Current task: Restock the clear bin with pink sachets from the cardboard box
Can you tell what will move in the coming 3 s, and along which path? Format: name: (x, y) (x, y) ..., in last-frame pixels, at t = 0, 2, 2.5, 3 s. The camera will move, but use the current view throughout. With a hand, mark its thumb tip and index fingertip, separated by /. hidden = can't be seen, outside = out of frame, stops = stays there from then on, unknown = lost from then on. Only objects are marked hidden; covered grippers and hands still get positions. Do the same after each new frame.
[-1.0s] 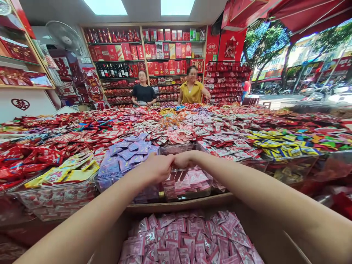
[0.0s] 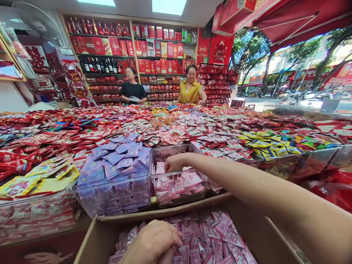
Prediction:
small stack of pink sachets: hidden hidden (189, 244) (198, 219)

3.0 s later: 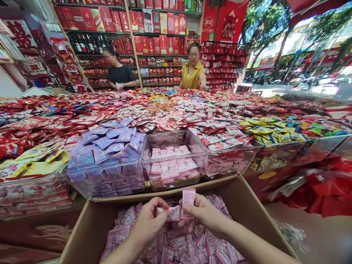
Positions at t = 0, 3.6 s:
small stack of pink sachets: (188, 202) (158, 223)
left hand: (166, 212)/(167, 210) (163, 200)/(164, 202)
right hand: (182, 205)/(181, 203) (162, 223)/(171, 229)

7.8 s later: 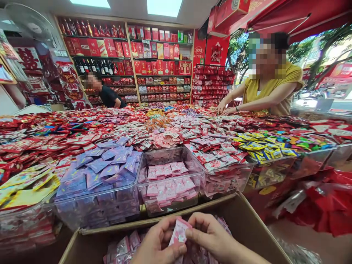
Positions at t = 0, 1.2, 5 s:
small stack of pink sachets: (179, 235) (174, 243) (186, 260)
left hand: (187, 253)/(188, 224) (173, 236)/(172, 242) outside/(200, 258)
right hand: (188, 234)/(190, 234) (183, 251)/(189, 244) (186, 248)/(186, 236)

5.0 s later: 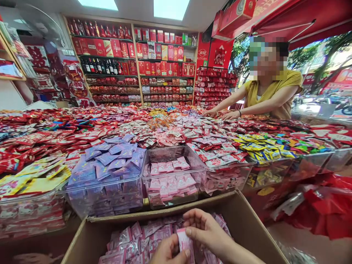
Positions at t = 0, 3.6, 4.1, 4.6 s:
small stack of pink sachets: (185, 243) hidden hidden (180, 248)

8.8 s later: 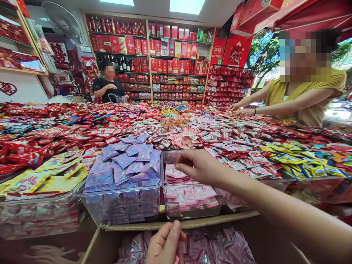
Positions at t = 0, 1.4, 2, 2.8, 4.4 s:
pink sachet: hidden hidden (205, 256) (207, 252) (179, 161)
left hand: (179, 219)/(186, 240) (198, 260)/(201, 251) (199, 246)/(200, 237) (213, 261)/(204, 250) unknown

